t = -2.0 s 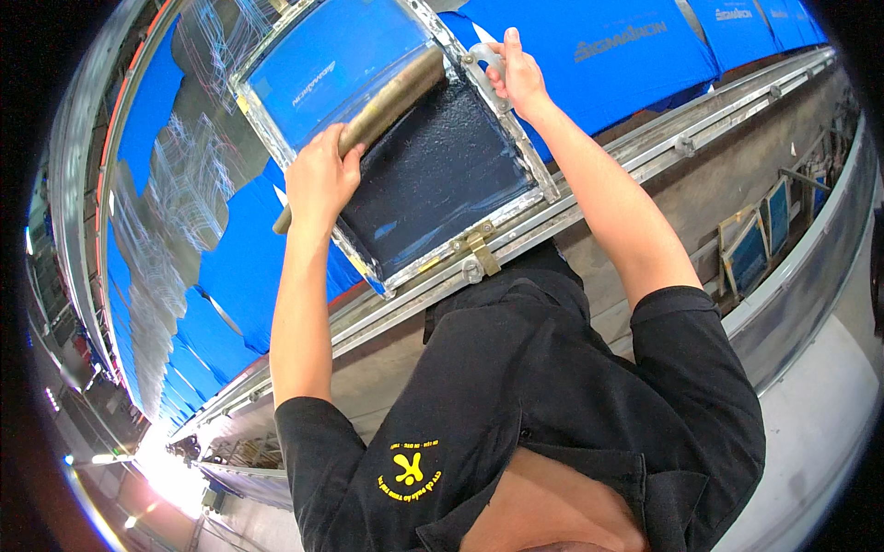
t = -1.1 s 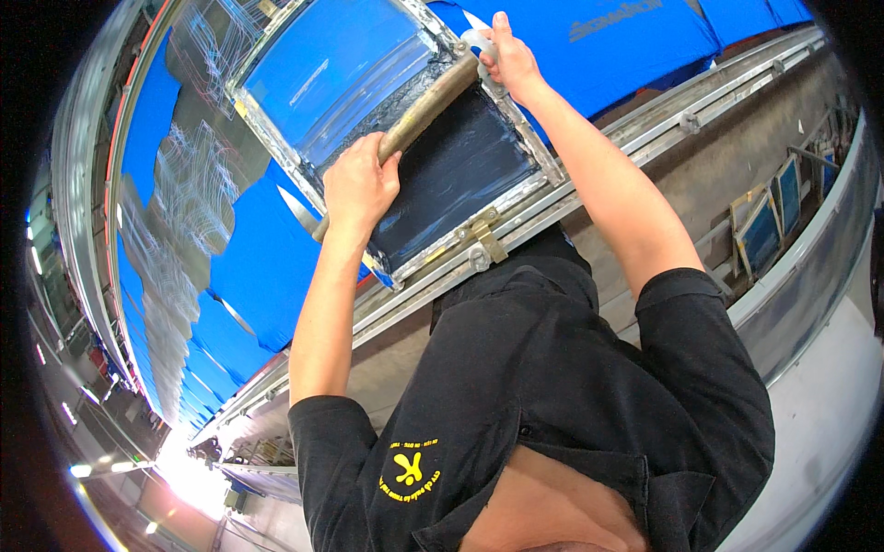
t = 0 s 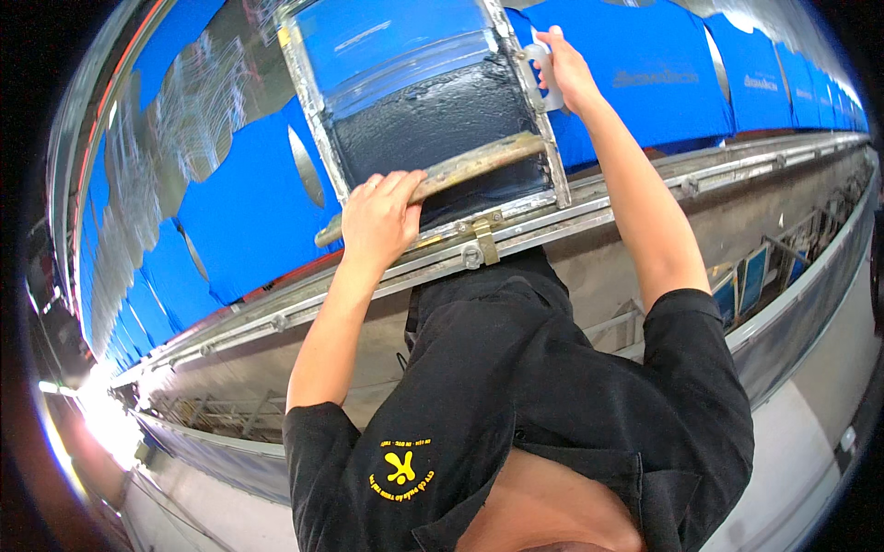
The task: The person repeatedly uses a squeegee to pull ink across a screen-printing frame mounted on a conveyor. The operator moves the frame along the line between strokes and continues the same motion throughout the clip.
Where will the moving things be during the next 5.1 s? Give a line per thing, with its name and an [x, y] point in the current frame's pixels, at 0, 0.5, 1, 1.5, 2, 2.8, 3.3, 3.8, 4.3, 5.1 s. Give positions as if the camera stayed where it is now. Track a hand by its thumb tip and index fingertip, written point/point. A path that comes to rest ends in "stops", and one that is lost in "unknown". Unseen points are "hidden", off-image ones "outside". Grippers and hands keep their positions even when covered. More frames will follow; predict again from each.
wooden squeegee: [430, 182] [411, 92] [408, 76] [421, 97] [452, 186] [414, 68] [456, 193] [417, 87] [429, 116] [458, 202]
left hand: [412, 204]/[421, 177] [395, 106]/[404, 82] [369, 111]/[352, 102] [378, 137]/[357, 127] [397, 222]/[387, 199] [371, 103]/[351, 95] [404, 231]/[392, 203] [376, 120]/[349, 124] [381, 158]/[365, 139] [448, 224]/[452, 194]
right hand: [552, 30]/[527, 46] [556, 36]/[528, 46] [489, 40]/[505, 16] [477, 93]/[479, 75] [514, 174]/[515, 166] [473, 61]/[479, 43] [522, 181]/[520, 172] [474, 77]/[492, 59] [493, 106]/[490, 89] [540, 43]/[534, 46]

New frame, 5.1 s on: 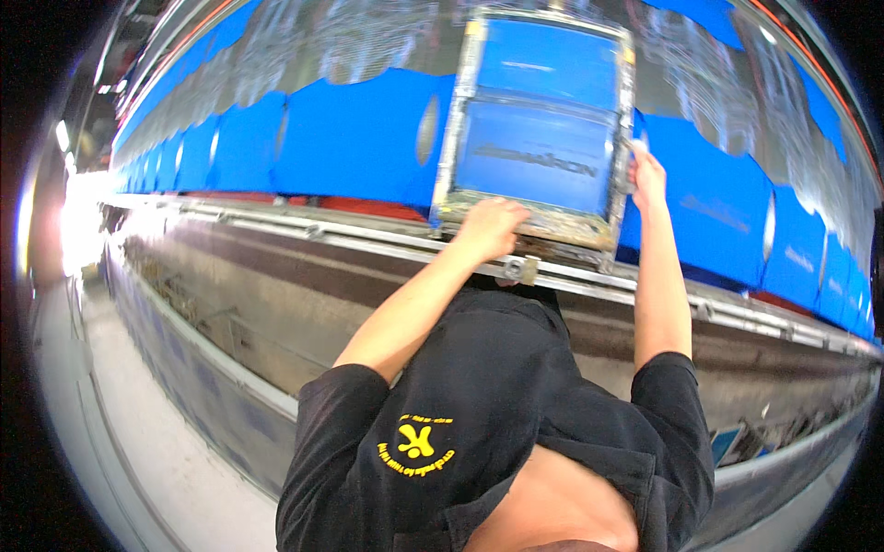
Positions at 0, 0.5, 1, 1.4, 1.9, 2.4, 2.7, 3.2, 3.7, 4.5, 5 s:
wooden squeegee: [525, 224] [419, 200] [331, 175] [342, 183] [331, 157] [347, 119] [343, 128] [322, 188] [349, 107] [348, 138] [335, 187]
metal screen-printing frame: [537, 127] [435, 106] [353, 120] [351, 128] [356, 123] [348, 122] [349, 120] [357, 114] [355, 116] [336, 118] [336, 118]
left hand: [508, 236]/[524, 215] [400, 211]/[409, 192] [329, 183]/[328, 173] [332, 194]/[341, 181] [317, 167]/[326, 154] [336, 126]/[348, 112] [331, 143]/[345, 126] [309, 196]/[323, 178] [341, 114]/[353, 101] [318, 152]/[314, 138] [303, 195]/[302, 181]
right hand: [641, 144]/[635, 145] [538, 110]/[548, 105] [433, 110]/[448, 107] [427, 108]/[445, 107] [437, 110]/[448, 110] [432, 104]/[434, 113] [435, 103]/[434, 113] [440, 100]/[446, 102] [435, 110]/[437, 117] [384, 144]/[391, 131] [366, 195]/[377, 186]

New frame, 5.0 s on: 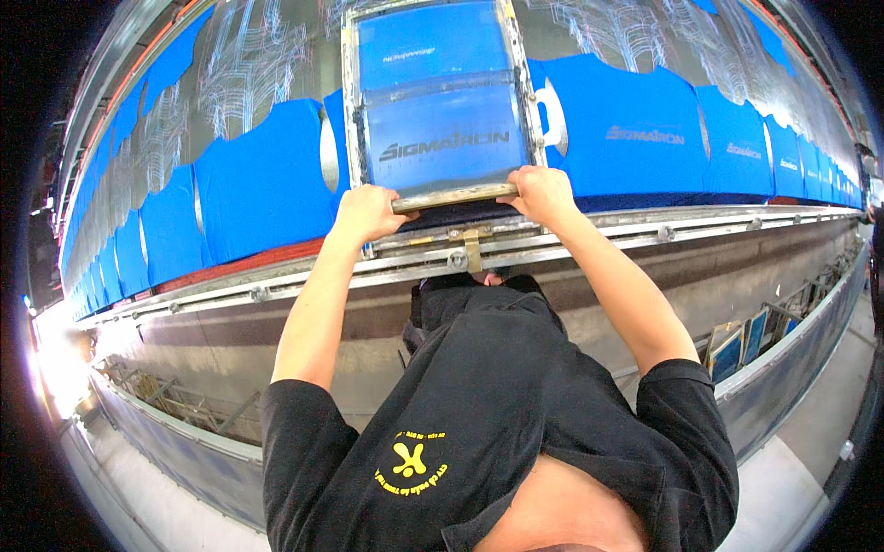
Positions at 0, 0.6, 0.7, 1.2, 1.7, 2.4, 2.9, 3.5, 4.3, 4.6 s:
wooden squeegee: [454, 197] [444, 95] [443, 96] [455, 197] [449, 135] [446, 113] [458, 198] [461, 208] [461, 216] [462, 217]
metal screen-printing frame: [438, 108] [438, 108] [438, 108] [438, 108] [438, 108] [438, 108] [438, 108] [448, 106] [446, 121] [449, 122]
left hand: [404, 219]/[391, 203] [407, 112]/[378, 106] [405, 115]/[379, 108] [400, 226]/[393, 202] [403, 156]/[373, 155] [401, 135]/[382, 124] [399, 226]/[393, 199] [440, 226]/[453, 194] [439, 235]/[444, 203] [425, 236]/[441, 207]
right hand: [505, 198]/[517, 185] [488, 92]/[503, 82] [486, 95]/[502, 85] [520, 193]/[515, 185] [499, 135]/[520, 125] [492, 118]/[504, 102] [502, 198]/[514, 178] [541, 88]/[550, 84] [528, 113]/[536, 107] [524, 115]/[534, 107]

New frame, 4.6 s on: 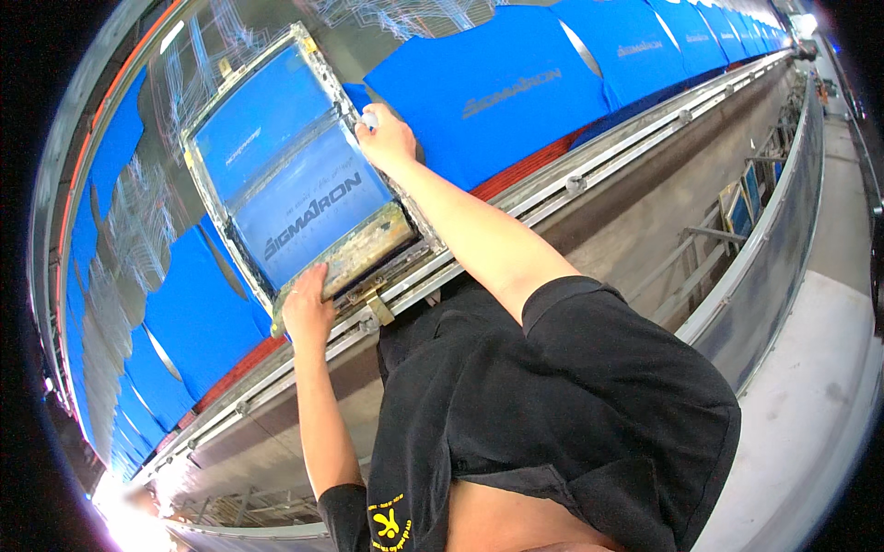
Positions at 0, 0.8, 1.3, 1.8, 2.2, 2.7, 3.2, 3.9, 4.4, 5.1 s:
wooden squeegee: [348, 265] [291, 183] [348, 271] [339, 258] [335, 262] [340, 270] [284, 173] [338, 249] [302, 205] [311, 207]
left hand: [323, 302]/[322, 267] [282, 200]/[279, 183] [328, 306]/[325, 272] [317, 288]/[317, 263] [296, 303]/[280, 281] [296, 331]/[283, 296] [251, 223]/[241, 218] [303, 297]/[290, 276] [273, 249]/[258, 247] [281, 251]/[267, 243]
right hand: [358, 127]/[367, 112] [386, 98]/[376, 109] [357, 106]/[353, 117] [478, 243]/[480, 232] [388, 271]/[386, 225] [408, 244]/[396, 236] [342, 136]/[333, 126] [399, 215]/[387, 205] [350, 175]/[360, 160] [361, 177]/[359, 164]

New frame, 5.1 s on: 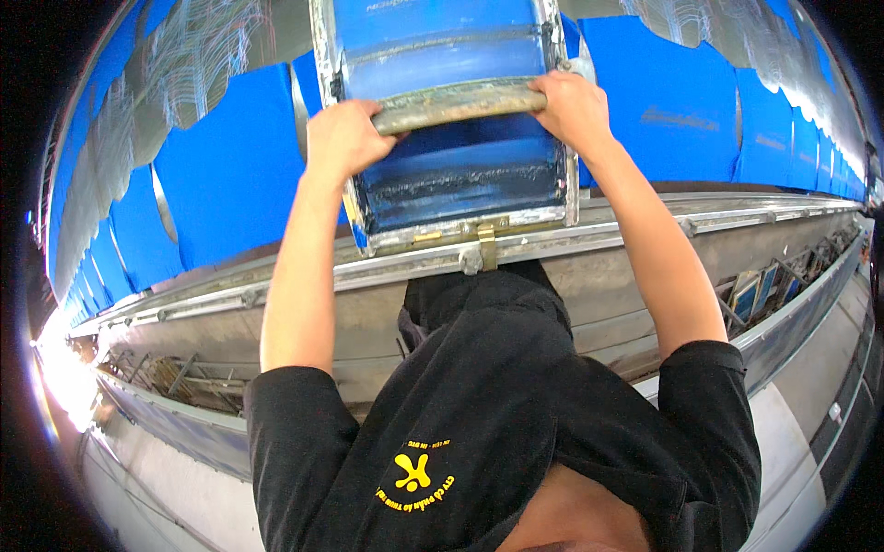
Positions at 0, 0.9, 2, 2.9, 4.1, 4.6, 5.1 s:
wooden squeegee: [459, 106] [453, 71] [463, 189] [434, 204] [345, 224] [330, 221] [330, 221]
metal screen-printing frame: [447, 86] [447, 86] [447, 86] [412, 54] [324, 71] [322, 104] [321, 105]
left hand: [396, 136]/[376, 117] [383, 102]/[361, 94] [399, 218]/[384, 190] [418, 229]/[425, 188] [310, 261]/[321, 215] [295, 247]/[304, 213] [297, 249]/[304, 214]
right hand: [531, 108]/[535, 93] [522, 73]/[539, 62] [516, 200]/[534, 164] [560, 24]/[569, 18] [415, 67]/[438, 50] [445, 83]/[439, 80] [460, 202]/[477, 204]

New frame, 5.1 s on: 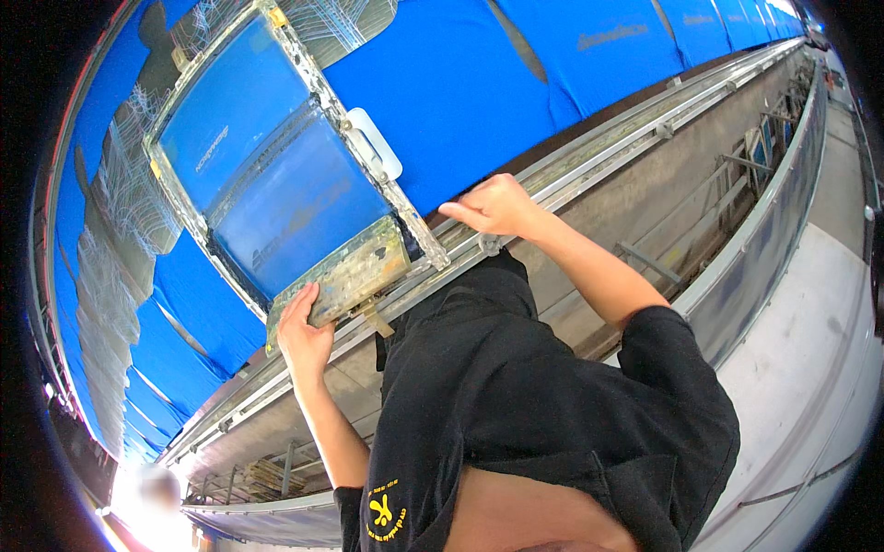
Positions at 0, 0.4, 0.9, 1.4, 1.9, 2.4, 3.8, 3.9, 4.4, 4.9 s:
wooden squeegee: [340, 280] [338, 280] [338, 280] [337, 280] [486, 175] [460, 187] [458, 188] [452, 181] [380, 70] [380, 73]
metal screen-printing frame: [280, 179] [278, 179] [278, 180] [272, 174] [415, 77] [393, 93] [387, 84] [383, 83] [389, 89] [388, 92]
left hand: [322, 320]/[313, 285] [320, 319]/[312, 284] [323, 316]/[314, 283] [325, 318]/[314, 283] [483, 209]/[475, 169] [448, 214]/[450, 175] [454, 216]/[455, 177] [445, 208]/[446, 170] [385, 82]/[375, 62] [347, 113]/[309, 121]
right hand: [451, 208]/[467, 203] [448, 125]/[451, 122] [453, 153]/[457, 149] [347, 122]/[361, 102] outside [501, 16]/[493, 16] [495, 15]/[483, 20] [495, 19]/[485, 19] [514, 21]/[495, 27] [434, 50]/[449, 29]

